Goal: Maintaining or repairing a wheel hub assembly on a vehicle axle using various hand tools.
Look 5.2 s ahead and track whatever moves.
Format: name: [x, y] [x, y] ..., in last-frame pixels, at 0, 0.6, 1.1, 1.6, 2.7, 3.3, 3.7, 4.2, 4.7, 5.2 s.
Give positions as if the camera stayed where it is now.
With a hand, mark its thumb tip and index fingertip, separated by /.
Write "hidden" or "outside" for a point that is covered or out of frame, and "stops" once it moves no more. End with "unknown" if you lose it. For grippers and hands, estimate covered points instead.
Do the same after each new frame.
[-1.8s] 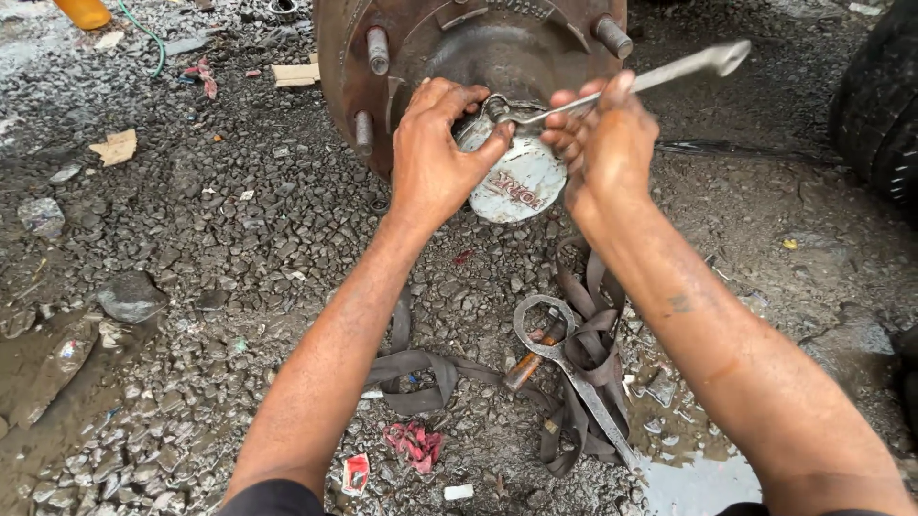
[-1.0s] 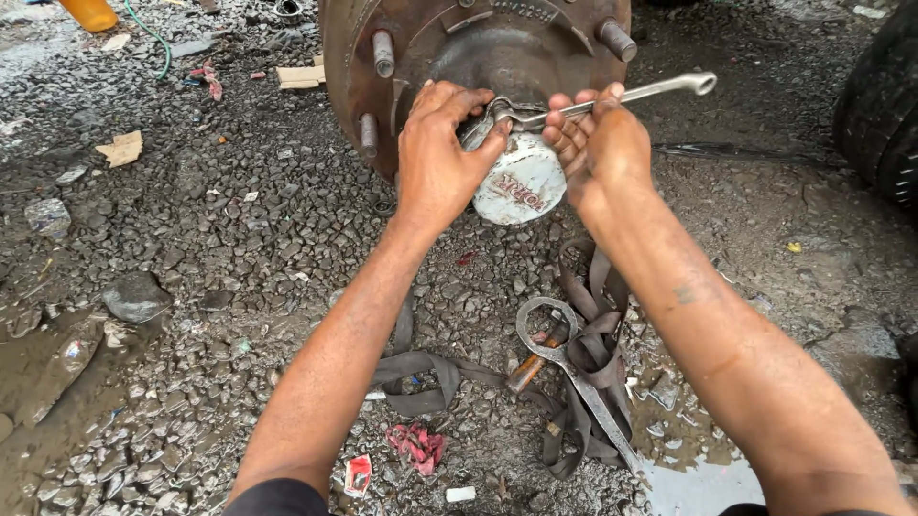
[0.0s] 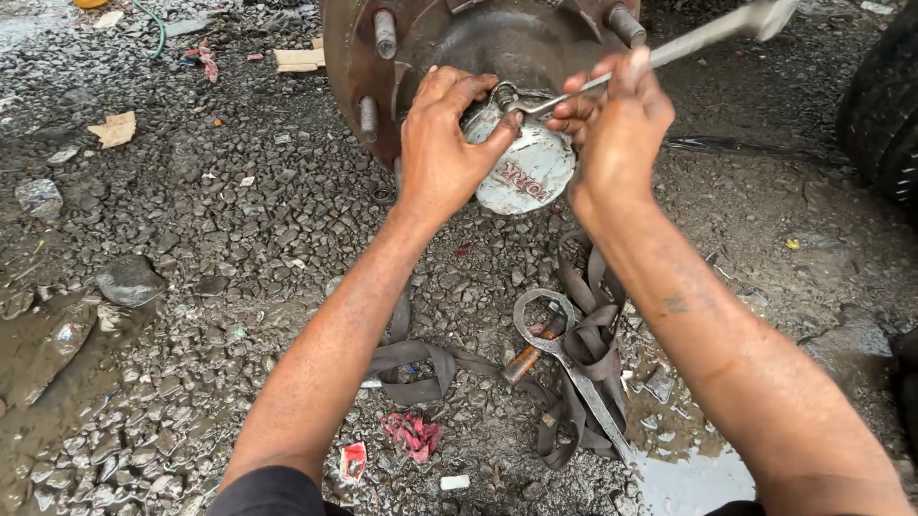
long silver offset ring spanner: [643, 62] [566, 53] [571, 57] [596, 64] [610, 94] [545, 54] [640, 60] [546, 44] [576, 49] [580, 53]
right hand: [632, 67]/[594, 82] [563, 20]/[542, 50] [599, 20]/[563, 51] [617, 33]/[582, 55] [629, 78]/[594, 89] [545, 33]/[531, 58] [636, 59]/[598, 75] [547, 20]/[534, 62] [587, 17]/[561, 40] [608, 16]/[570, 47]

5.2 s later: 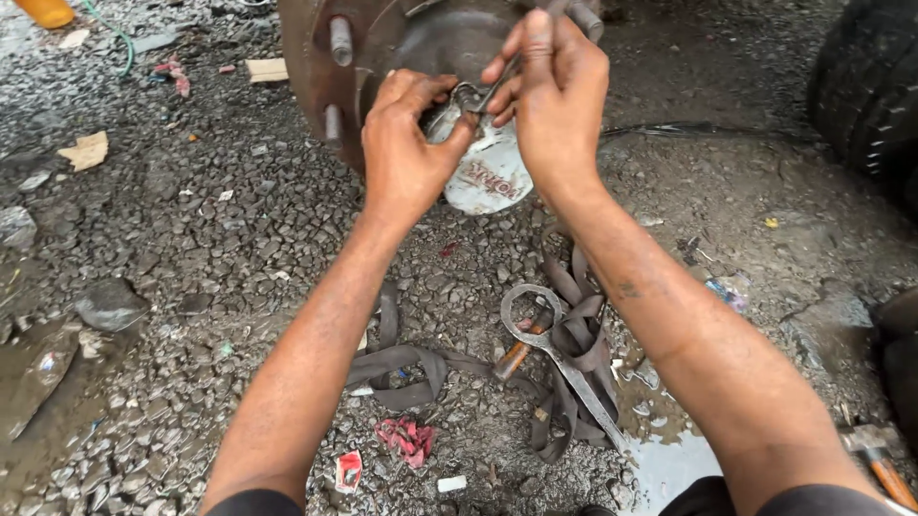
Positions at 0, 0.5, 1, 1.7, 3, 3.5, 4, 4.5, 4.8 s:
long silver offset ring spanner: [522, 54] [516, 46] [508, 63] [565, 99] [569, 101] [554, 118] [501, 76] [564, 103] [522, 84]
right hand: [544, 17]/[513, 49] [520, 13]/[497, 47] [541, 16]/[515, 43] [586, 88]/[564, 91] [624, 64]/[632, 65] [507, 117]/[530, 111] [524, 81]/[507, 74] [496, 114]/[516, 117] [495, 97]/[514, 84]

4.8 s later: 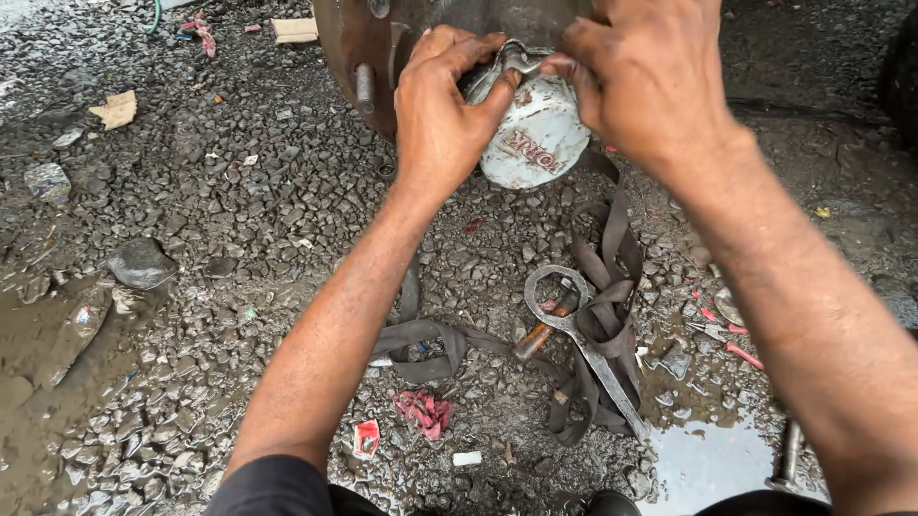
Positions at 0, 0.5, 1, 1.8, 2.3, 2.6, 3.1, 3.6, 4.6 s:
long silver offset ring spanner: [588, 43] [624, 67] [579, 35] [603, 42] [626, 62] [643, 59] [608, 26] [590, 48] [557, 49]
right hand: [556, 57]/[578, 42] [553, 78]/[577, 75] [559, 47]/[589, 37] [559, 64]/[597, 44] [557, 73]/[587, 65] [564, 72]/[601, 66] [551, 70]/[581, 49] [559, 62]/[591, 50] [549, 50]/[575, 30]

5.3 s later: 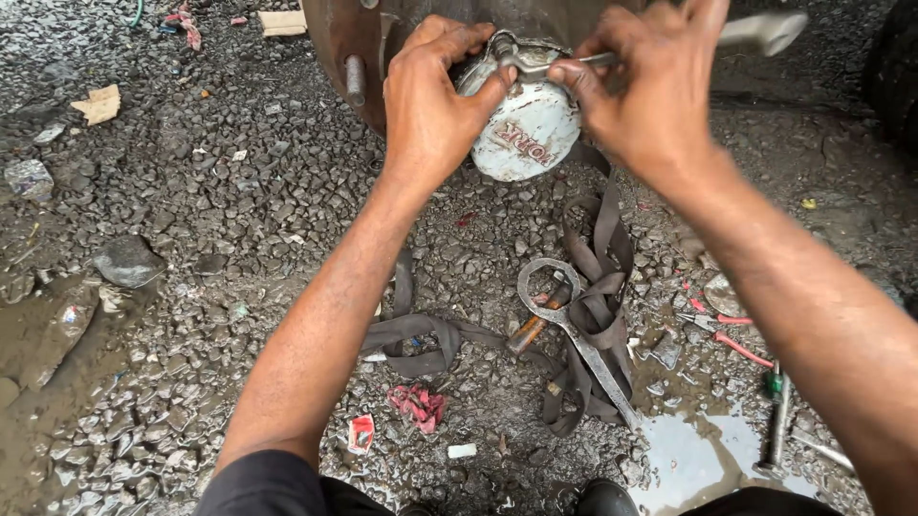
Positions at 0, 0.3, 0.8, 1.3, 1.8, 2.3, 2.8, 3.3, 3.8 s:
long silver offset ring spanner: [637, 50] [526, 38] [596, 85] [539, 22] [580, 82] [581, 73] [600, 21] [601, 37] [602, 52]
left hand: [507, 68]/[487, 28] [498, 62]/[484, 31] [499, 57]/[482, 31] [484, 62]/[471, 31] [490, 64]/[471, 35] [488, 60]/[468, 33] [496, 75]/[467, 36] [480, 66]/[470, 32] [492, 63]/[471, 32]
right hand: [553, 62]/[587, 56] [537, 36]/[571, 15] [548, 68]/[569, 81] [527, 40]/[553, 26] [541, 76]/[567, 83] [619, 70]/[590, 106] outside/[619, 8] outside/[465, 3] [630, 30]/[595, 41]

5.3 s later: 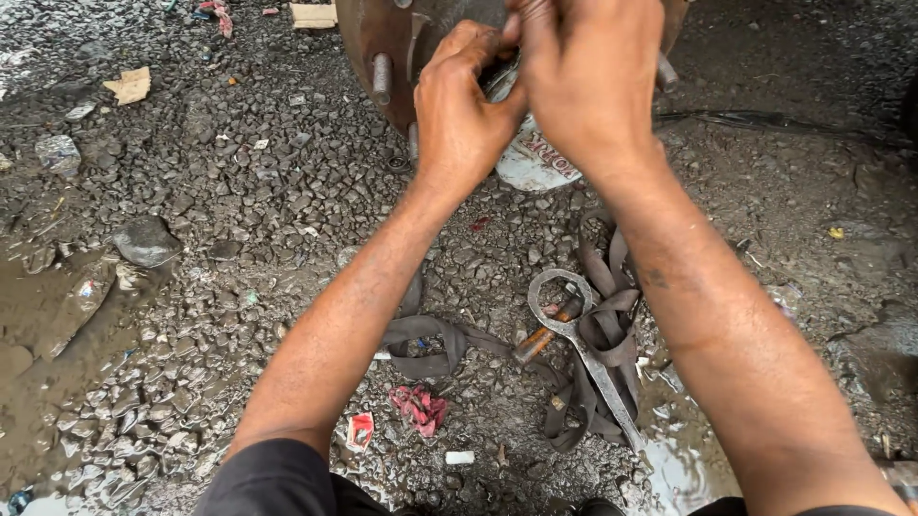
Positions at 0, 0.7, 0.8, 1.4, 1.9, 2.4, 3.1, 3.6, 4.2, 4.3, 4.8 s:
long silver offset ring spanner: hidden [568, 37] [545, 38] [662, 36] outside [644, 16] [637, 49] [527, 37] [635, 18] [607, 9] [597, 8]
right hand: outside/[527, 2] outside outside [670, 32]/[640, 39] outside outside/[648, 17] [663, 17]/[631, 22] outside outside/[647, 9] outside outside

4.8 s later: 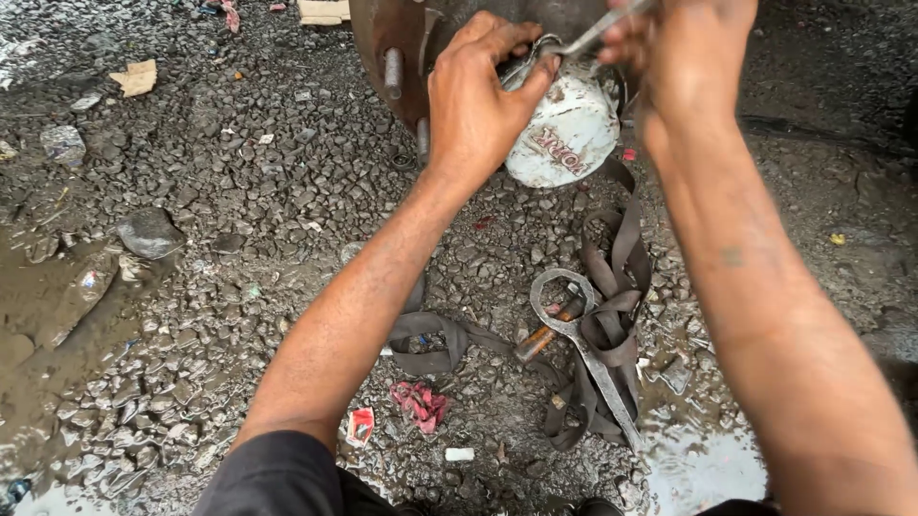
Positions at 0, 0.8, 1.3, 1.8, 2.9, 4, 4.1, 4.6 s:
long silver offset ring spanner: [617, 16] [567, 33] [640, 21] [578, 27] [570, 27] [576, 24] [589, 26] [638, 19]
right hand: outside outside outside/[656, 0] outside outside/[584, 2] outside/[597, 1] outside/[614, 1] outside

